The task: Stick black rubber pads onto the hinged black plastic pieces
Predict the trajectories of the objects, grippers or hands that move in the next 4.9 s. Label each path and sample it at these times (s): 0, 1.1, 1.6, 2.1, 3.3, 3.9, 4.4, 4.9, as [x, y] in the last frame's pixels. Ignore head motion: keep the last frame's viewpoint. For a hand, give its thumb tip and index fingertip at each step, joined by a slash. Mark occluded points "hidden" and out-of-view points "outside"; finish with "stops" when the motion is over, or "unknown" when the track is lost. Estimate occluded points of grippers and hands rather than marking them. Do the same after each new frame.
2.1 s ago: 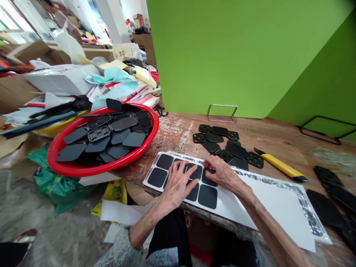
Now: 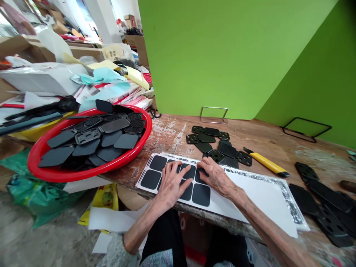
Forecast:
black square rubber pad: [201, 195] [201, 195] [201, 195] [199, 194] [250, 180] [249, 188] [265, 168] [240, 158]
hinged black plastic piece: [205, 148] [205, 148] [205, 148] [205, 148] [205, 148] [214, 150] [207, 138] [210, 191]
left hand: [190, 179]/[191, 167] [190, 179]/[192, 168] [190, 179]/[192, 168] [189, 177]/[191, 167] [203, 150]/[210, 146] [212, 158]/[221, 146] [216, 142]/[211, 125] [215, 197]/[209, 202]
right hand: [202, 172]/[197, 171] [199, 186]/[197, 179] [201, 187]/[197, 186] [208, 198]/[195, 194] [270, 197]/[263, 189] [270, 199]/[262, 197] [274, 193]/[268, 180] [240, 182]/[243, 168]

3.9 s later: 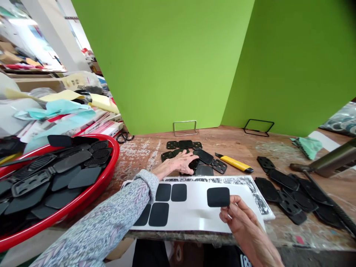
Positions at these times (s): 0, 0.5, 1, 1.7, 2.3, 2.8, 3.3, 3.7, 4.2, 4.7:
black square rubber pad: [218, 197] [227, 174] [205, 170] [198, 189] [222, 235] [214, 248] [188, 244] stops
hinged black plastic piece: [192, 163] [178, 155] [187, 210] [192, 239] [175, 210] [183, 216] [186, 218] stops
left hand: [189, 172]/[196, 158] [180, 159]/[175, 144] [185, 217]/[181, 224] [195, 245]/[196, 255] [175, 215]/[179, 211] [168, 207]/[186, 209] [171, 210]/[190, 213] [172, 211]/[192, 214] [172, 212]/[190, 216] [172, 210]/[187, 216]
right hand: [233, 203]/[228, 203] [234, 196]/[232, 184] [204, 195]/[209, 179] [202, 221]/[205, 198] [232, 238]/[232, 236] [224, 240]/[222, 253] [201, 241]/[201, 250] [200, 242]/[201, 253] [200, 240]/[201, 254] [199, 240]/[199, 252]

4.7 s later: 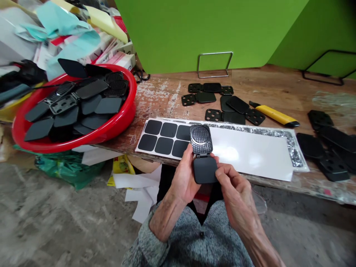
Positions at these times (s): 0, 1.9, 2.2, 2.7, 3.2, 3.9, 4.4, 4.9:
black square rubber pad: [199, 136] [199, 136] [199, 136] [199, 136] [199, 136] [198, 136] [198, 136] [220, 123]
hinged black plastic piece: [203, 154] [62, 100] stops
left hand: [192, 145]/[209, 150] [108, 109]/[112, 102] [186, 138]/[189, 131] [188, 140]/[189, 129] [189, 140]/[189, 129] [188, 139]/[189, 129] stops

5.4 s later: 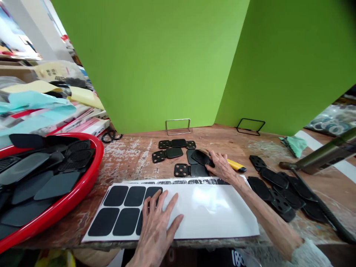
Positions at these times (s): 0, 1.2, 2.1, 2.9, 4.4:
black square rubber pad: hidden [215, 150] [214, 244] [191, 250] [186, 247]
hinged black plastic piece: [204, 158] [195, 186] [179, 218] [182, 225] [181, 223]
left hand: [179, 215]/[179, 197] [194, 184]/[198, 183] [165, 203]/[183, 203] [166, 208]/[186, 209] [166, 207]/[186, 210]
right hand: [209, 165]/[207, 152] [209, 185]/[221, 162] [227, 245]/[224, 247] [204, 250]/[206, 264] [198, 248]/[200, 260]

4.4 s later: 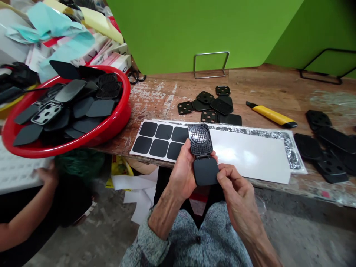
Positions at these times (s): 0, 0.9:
black square rubber pad: [206, 171] [177, 164]
hinged black plastic piece: [202, 155] [173, 150]
left hand: [190, 140]/[210, 144] [167, 138]/[180, 139]
right hand: [220, 173]/[219, 181] [200, 166]/[197, 167]

